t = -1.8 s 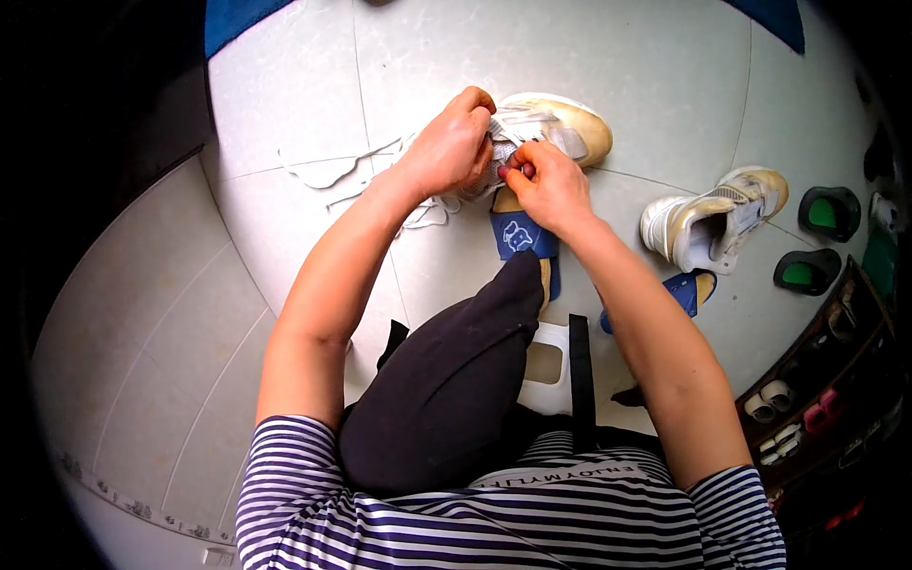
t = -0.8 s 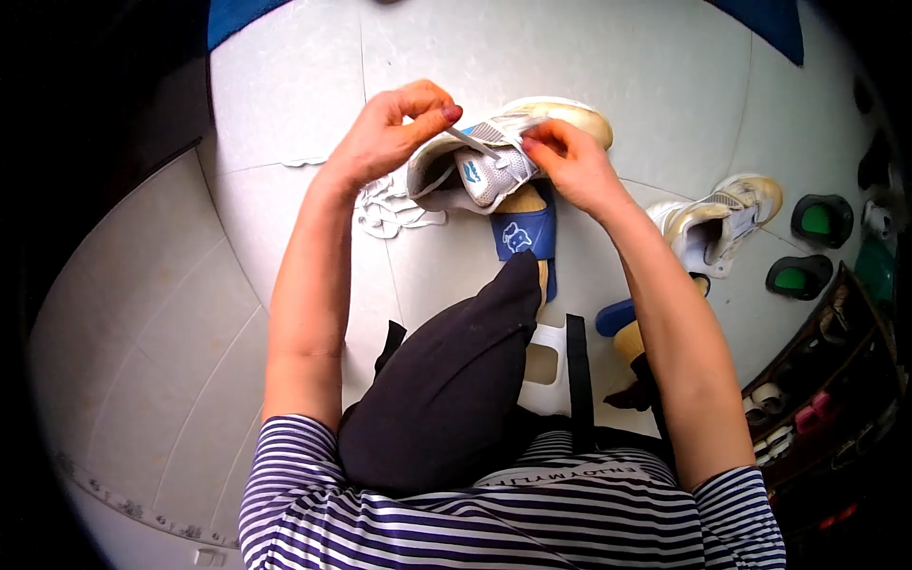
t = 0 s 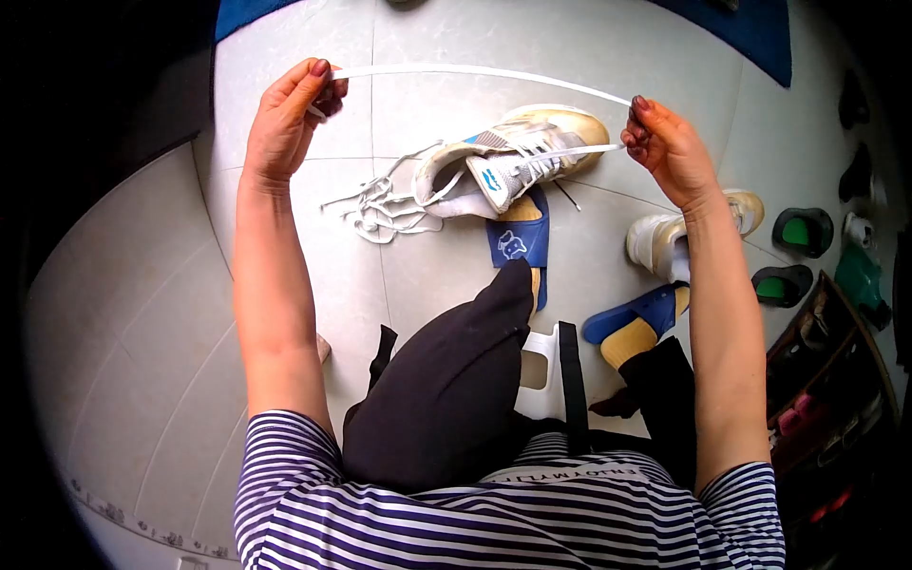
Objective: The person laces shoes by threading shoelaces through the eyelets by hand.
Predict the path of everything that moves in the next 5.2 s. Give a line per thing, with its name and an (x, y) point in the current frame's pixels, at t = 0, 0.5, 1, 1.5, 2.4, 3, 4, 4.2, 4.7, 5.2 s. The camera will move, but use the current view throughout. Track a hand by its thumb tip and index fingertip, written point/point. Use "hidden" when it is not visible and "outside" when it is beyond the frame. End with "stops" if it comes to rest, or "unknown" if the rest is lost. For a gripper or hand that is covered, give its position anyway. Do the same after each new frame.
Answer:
white flat shoelace: (487, 71) (492, 85) (530, 100) (536, 137) (507, 107) (529, 108) (572, 96) (573, 96) (573, 96) (445, 200)
left hand: (318, 65)/(340, 73) (354, 73)/(368, 88) (512, 94)/(503, 110) (517, 130)/(511, 146) (505, 93)/(502, 113) (519, 112)/(516, 138) (476, 183)/(457, 168) (473, 184)/(463, 172) (497, 155)/(491, 152) (305, 322)/(289, 337)
right hand: (640, 102)/(634, 117) (632, 107)/(635, 104) (553, 104)/(549, 96) (533, 153)/(524, 104) (526, 108)/(520, 96) (531, 127)/(530, 114) (523, 149)/(519, 135) (523, 144)/(527, 136) stops

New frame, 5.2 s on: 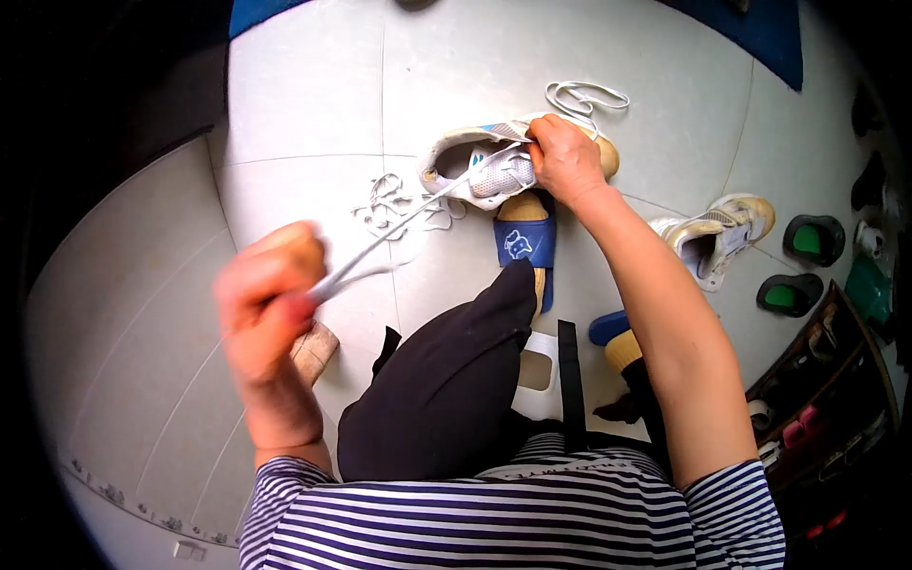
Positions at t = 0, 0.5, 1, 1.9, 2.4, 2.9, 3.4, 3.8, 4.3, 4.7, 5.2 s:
white flat shoelace: (442, 194) (216, 287) hidden (572, 100) (574, 101) (573, 102) (573, 102) (573, 103) (572, 105) (574, 106) (542, 234)

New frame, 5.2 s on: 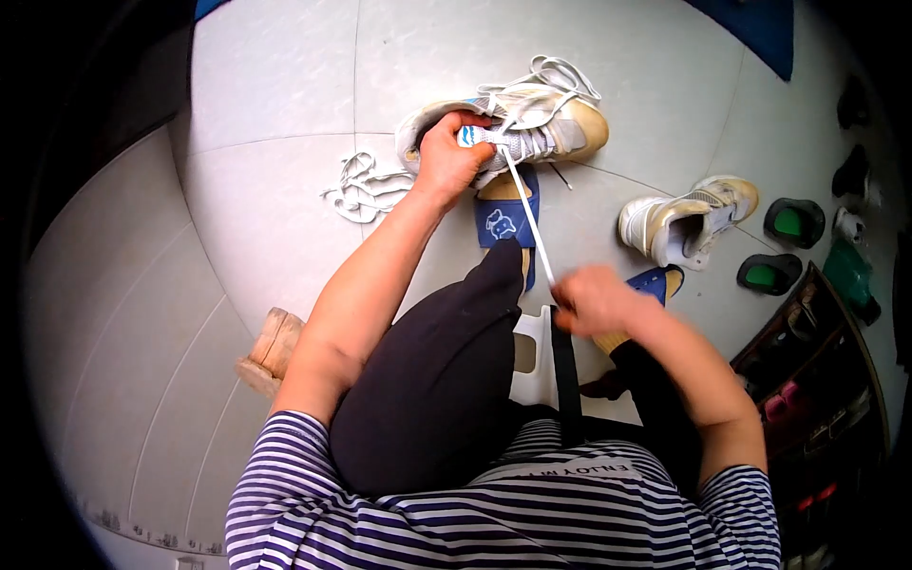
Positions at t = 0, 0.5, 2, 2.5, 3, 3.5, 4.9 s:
white flat shoelace: (529, 214) (523, 165) (530, 154) (524, 149) (523, 146) (521, 144) (519, 152)
left hand: (491, 147)/(487, 127) (492, 148)/(487, 122) (492, 150)/(502, 143) (495, 142)/(505, 137) (501, 143)/(510, 133) stops
right hand: (566, 318)/(575, 308) (535, 178)/(552, 168) (553, 152)/(558, 140) (520, 167)/(531, 169) (529, 164)/(535, 161) (524, 158)/(532, 153) (507, 175)/(513, 189)

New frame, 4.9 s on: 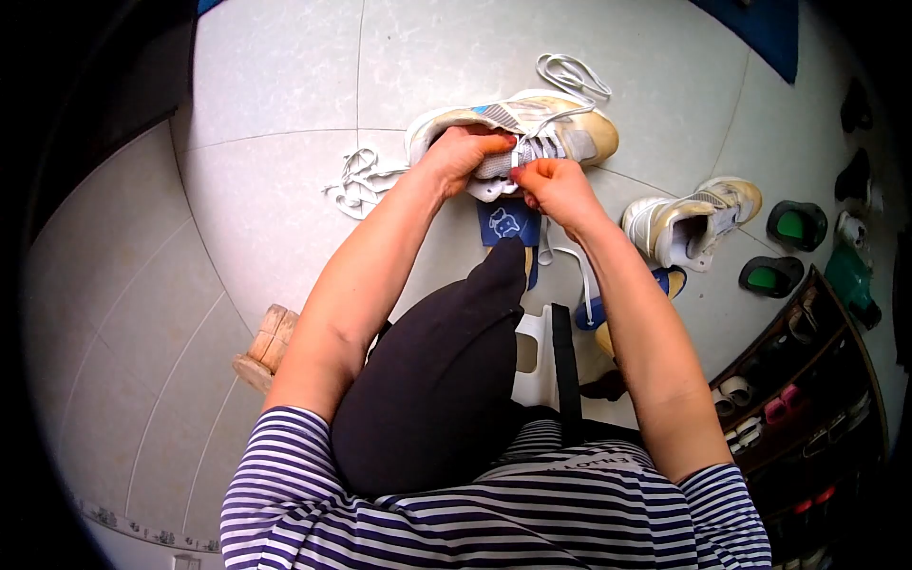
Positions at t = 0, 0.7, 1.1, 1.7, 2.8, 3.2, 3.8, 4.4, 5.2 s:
white flat shoelace: (524, 151) (552, 111) (626, 74) (669, 90) (581, 137) (540, 162) (538, 167) (528, 143) (503, 245)
left hand: (512, 140)/(515, 136) (509, 163)/(513, 146) (506, 168)/(512, 149) (509, 172)/(514, 151) (557, 150)/(545, 167) (534, 169)/(524, 191) (535, 161)/(529, 175) (521, 155)/(520, 164) (504, 244)/(510, 268)
right hand: (511, 174)/(518, 189) (574, 77)/(565, 78) unknown

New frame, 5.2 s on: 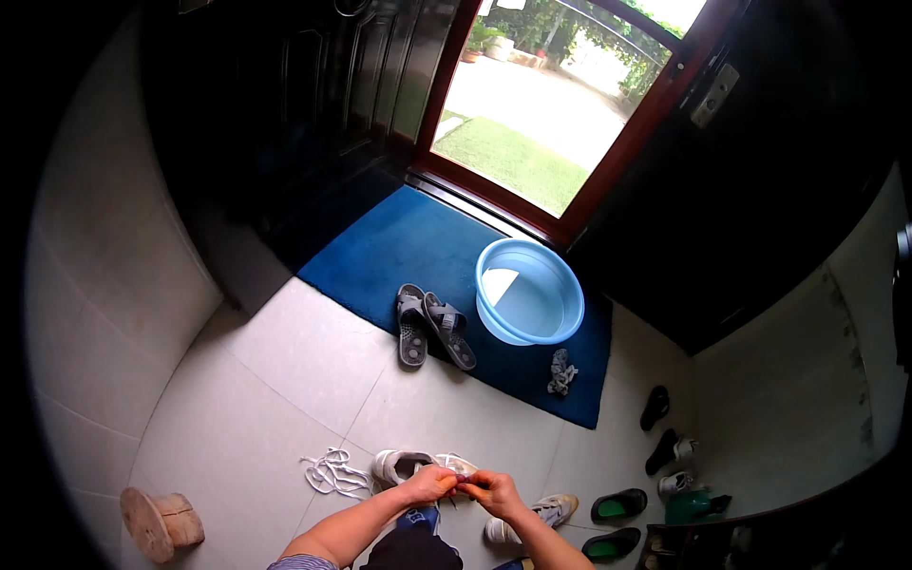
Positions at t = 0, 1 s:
left hand: (460, 478)/(458, 491) (423, 475)/(425, 479)
right hand: (462, 486)/(461, 482) (499, 502)/(499, 495)

